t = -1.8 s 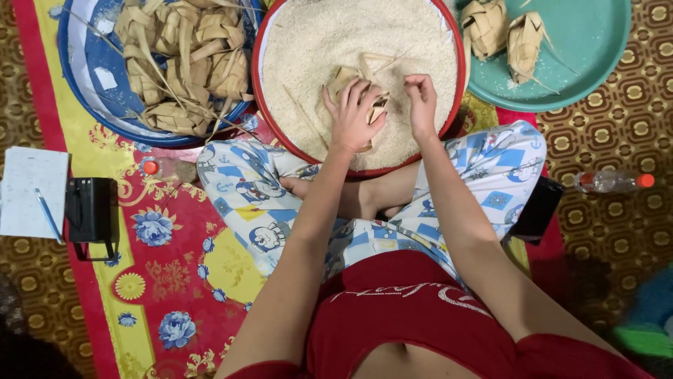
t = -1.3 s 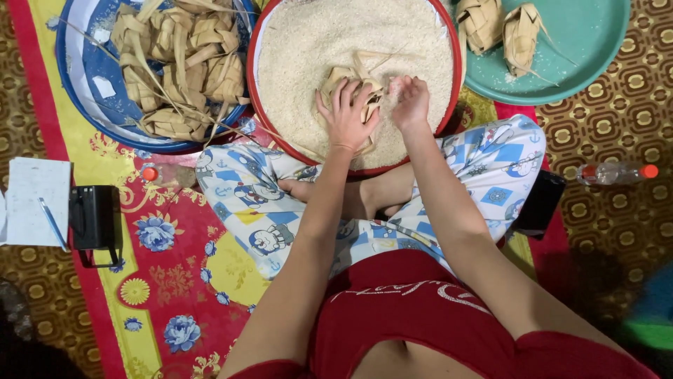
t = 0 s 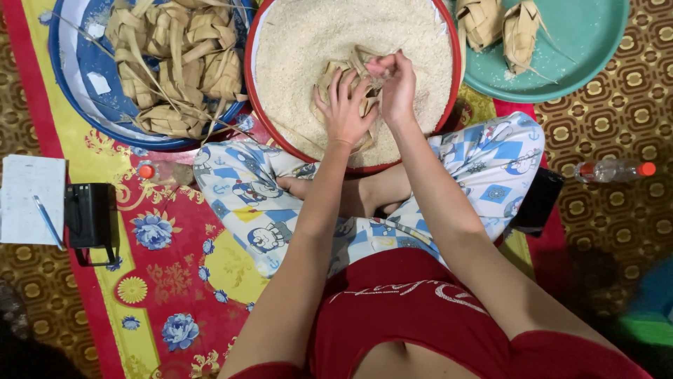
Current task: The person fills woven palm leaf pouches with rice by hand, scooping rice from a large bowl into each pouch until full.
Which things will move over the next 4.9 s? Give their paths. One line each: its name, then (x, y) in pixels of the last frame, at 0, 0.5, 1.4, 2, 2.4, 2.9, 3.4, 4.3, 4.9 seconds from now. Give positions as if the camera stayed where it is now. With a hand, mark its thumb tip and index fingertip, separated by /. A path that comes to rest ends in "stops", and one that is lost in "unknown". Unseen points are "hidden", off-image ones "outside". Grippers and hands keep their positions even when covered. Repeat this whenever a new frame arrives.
left hand: (376, 106)/(368, 79) (375, 101)/(368, 77) (375, 100)/(369, 77) (375, 102)/(368, 77) (376, 100)/(368, 75) (374, 102)/(366, 76) (364, 90)/(361, 73) (344, 81)/(342, 62) (338, 82)/(339, 65)
right hand: (400, 52)/(381, 64) (416, 67)/(402, 65) (409, 70)/(401, 71) (399, 53)/(382, 57) (416, 70)/(406, 65) (383, 52)/(369, 54) (438, 73)/(435, 68) (418, 107)/(434, 101) (408, 77)/(397, 69)

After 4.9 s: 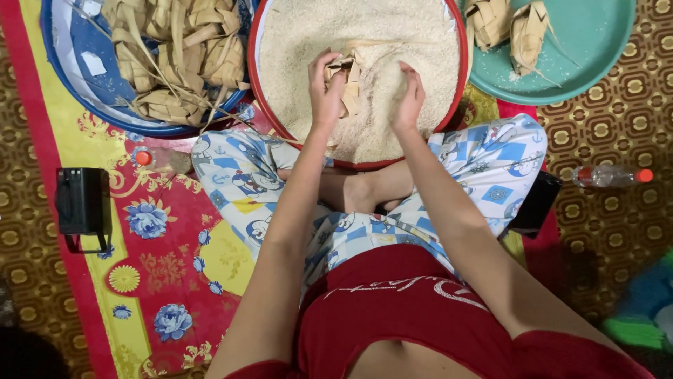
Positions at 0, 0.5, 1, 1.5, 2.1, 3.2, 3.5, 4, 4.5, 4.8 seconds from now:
woven palm leaf pouch: (342, 86) (339, 85) (328, 82) (363, 81) (358, 84) (352, 87) stops
left hand: (340, 73)/(342, 56) (337, 71)/(336, 55) (321, 69)/(314, 53) (369, 75)/(369, 59) (380, 104)/(383, 58) (388, 101)/(383, 68) (388, 105)/(379, 66) (380, 100)/(377, 66) stops
right hand: (411, 73)/(400, 64) (420, 72)/(411, 62) (408, 53)/(388, 49) (387, 64)/(382, 59) (382, 67)/(384, 67) (426, 59)/(417, 59) (413, 39)/(397, 55) (428, 57)/(420, 57) (400, 40)/(384, 50) (409, 66)/(406, 73)

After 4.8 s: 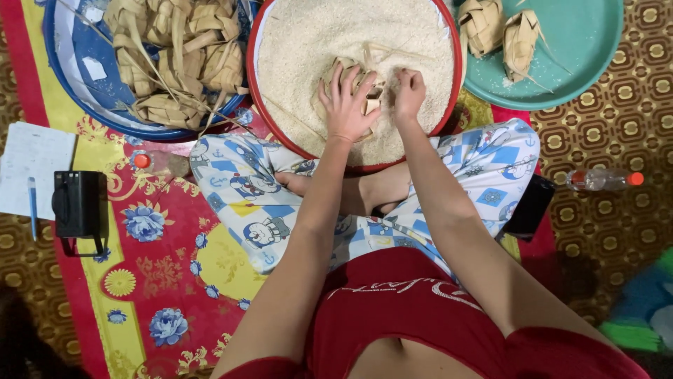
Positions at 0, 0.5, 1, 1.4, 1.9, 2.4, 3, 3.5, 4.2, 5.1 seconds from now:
right hand: (405, 73)/(402, 79) (402, 52)/(389, 60) (404, 69)/(396, 67) (419, 50)/(411, 60) (429, 56)/(417, 55) (422, 51)/(405, 59) (411, 71)/(402, 72) (378, 60)/(364, 69) (419, 58)/(409, 62) (403, 40)/(389, 46)

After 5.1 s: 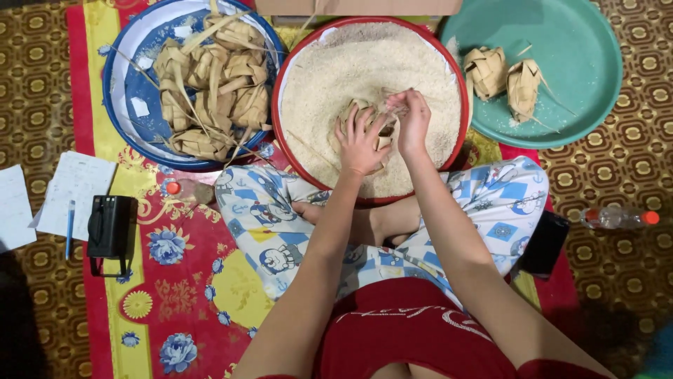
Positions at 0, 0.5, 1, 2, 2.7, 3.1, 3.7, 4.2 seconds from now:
right hand: (412, 90)/(400, 95) (427, 113)/(419, 113) (406, 91)/(399, 94) (423, 99)/(421, 100) (412, 85)/(399, 94) (423, 109)/(425, 109) (414, 84)/(405, 88) (436, 115)/(427, 115)

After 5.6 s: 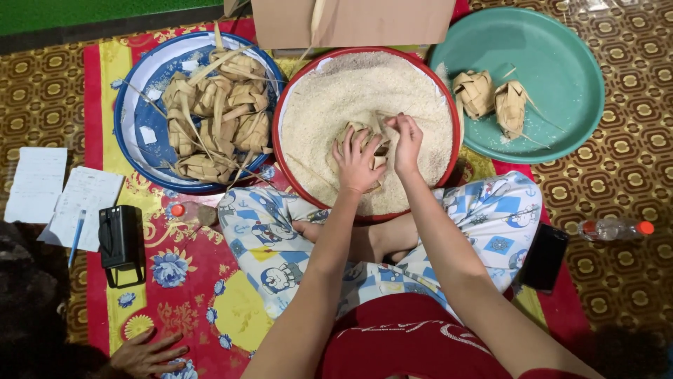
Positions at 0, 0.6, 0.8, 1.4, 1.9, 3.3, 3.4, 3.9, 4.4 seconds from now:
woven palm leaf pouch: (360, 151) (361, 151) (362, 150) (363, 150) (362, 159) (365, 135) (364, 139) (363, 156) (361, 152)
left hand: (384, 165)/(380, 136) (384, 162)/(381, 136) (384, 163)/(381, 137) (387, 161)/(383, 136) (387, 171)/(382, 144) (389, 146)/(382, 119) (389, 148)/(380, 121) (388, 162)/(381, 138) (383, 158)/(377, 133)
right hand: (400, 115)/(389, 121) (428, 127)/(419, 127) (419, 113)/(407, 117) (426, 135)/(418, 138) (394, 130)/(388, 133) (412, 124)/(411, 119) (412, 130)/(417, 125) (406, 137)/(408, 135) (400, 107)/(390, 113)

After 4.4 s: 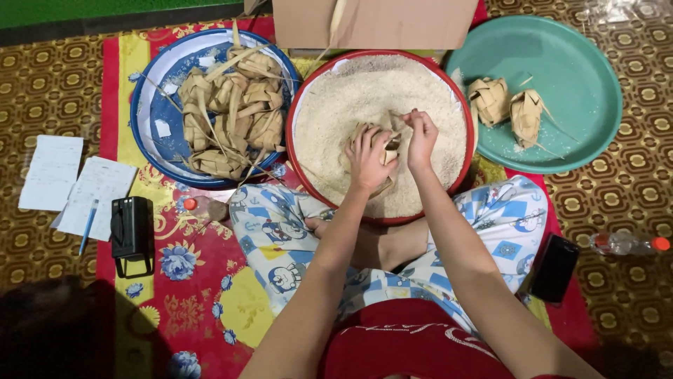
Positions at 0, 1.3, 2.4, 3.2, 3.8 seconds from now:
right hand: (414, 109)/(405, 114) (432, 137)/(428, 138) (427, 137)/(423, 138) (427, 130)/(418, 130) (428, 124)/(416, 128)

